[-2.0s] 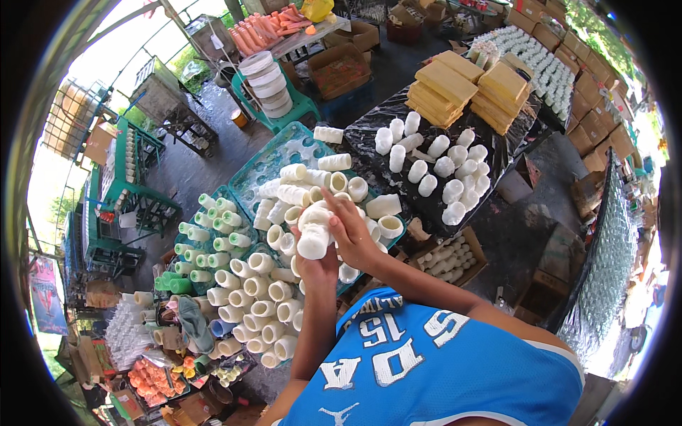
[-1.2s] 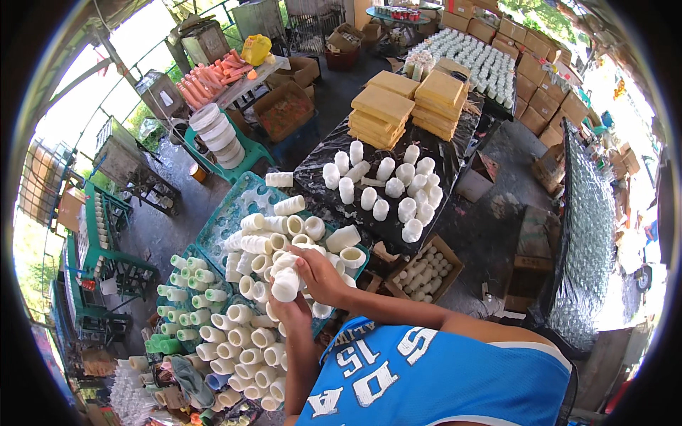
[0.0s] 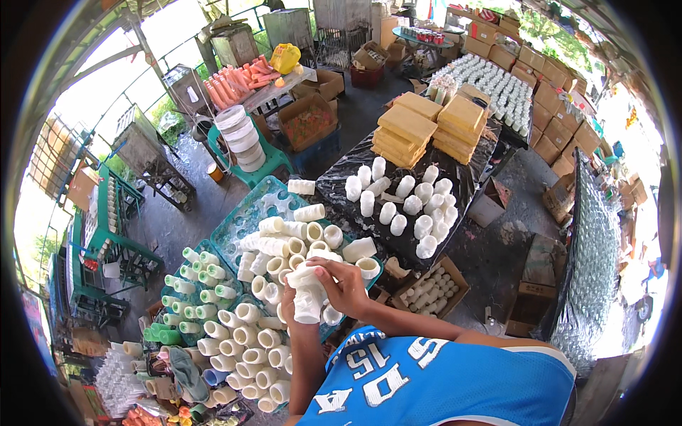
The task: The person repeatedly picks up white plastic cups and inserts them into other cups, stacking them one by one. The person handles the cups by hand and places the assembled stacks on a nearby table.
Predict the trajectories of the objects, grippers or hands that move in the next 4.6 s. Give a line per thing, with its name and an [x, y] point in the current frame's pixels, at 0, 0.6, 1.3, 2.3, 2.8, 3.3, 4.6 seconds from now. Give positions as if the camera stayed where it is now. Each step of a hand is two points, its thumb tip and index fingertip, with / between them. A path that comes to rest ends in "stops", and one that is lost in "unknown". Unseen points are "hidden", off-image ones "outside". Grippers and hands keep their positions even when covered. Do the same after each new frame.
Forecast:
white ribbed cup: [308, 306] [328, 311] [341, 309] [469, 193] [460, 191] stops
white ribbed cup: [305, 279] [321, 278] [323, 277] [361, 247] [382, 241] [419, 235] [363, 258]
left hand: [287, 280]/[298, 267] [313, 280]/[324, 273] [295, 274]/[304, 277] [324, 247]/[341, 251] [344, 246]/[360, 248] [399, 253]/[393, 233] [345, 275]/[340, 267]
right hand: [315, 271]/[311, 266] [324, 256]/[316, 269] [312, 289]/[316, 287] [457, 193]/[467, 191] [454, 186]/[468, 184] [405, 252]/[391, 253] [359, 280]/[359, 268]

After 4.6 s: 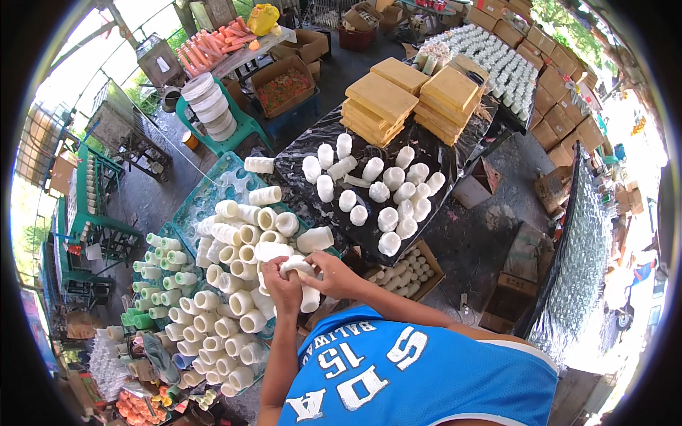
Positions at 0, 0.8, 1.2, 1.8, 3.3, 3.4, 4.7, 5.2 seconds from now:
white ribbed cup: [296, 267] [324, 248] [344, 235] [367, 143] [360, 147] stops
left hand: [291, 270]/[287, 262] [327, 259]/[316, 248] [341, 256]/[328, 241] [289, 291]/[280, 282] [262, 240]/[292, 225] [226, 244]/[256, 226] [231, 293]/[236, 281] [228, 287]/[234, 274]
right hand: [304, 279]/[307, 264] [331, 253]/[326, 237] [353, 231]/[347, 221] [376, 144]/[368, 139] [273, 266]/[262, 230] [291, 263]/[284, 233] [430, 170]/[436, 156] [475, 206]/[485, 205]

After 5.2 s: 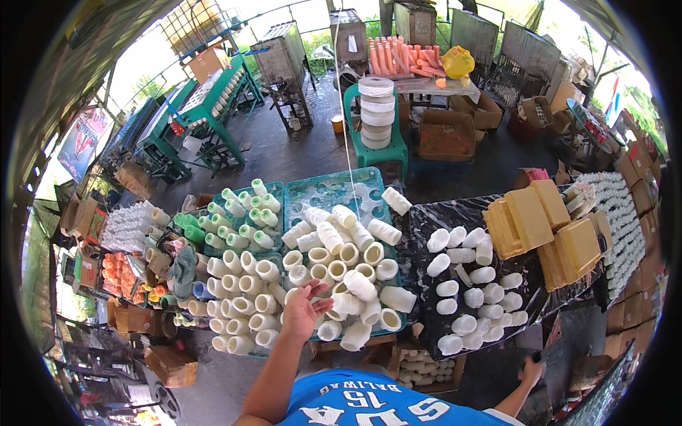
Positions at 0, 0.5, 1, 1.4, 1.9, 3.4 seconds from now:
left hand: [305, 289]/[316, 282] [329, 295]/[339, 295] [312, 317]/[324, 317] [315, 315]/[327, 315] [312, 316]/[323, 315] [307, 279]/[323, 264]
right hand: [528, 358]/[535, 362] [360, 344]/[373, 332] [353, 334]/[366, 325] [351, 330]/[364, 321] [351, 330]/[363, 323] [350, 281]/[359, 267]

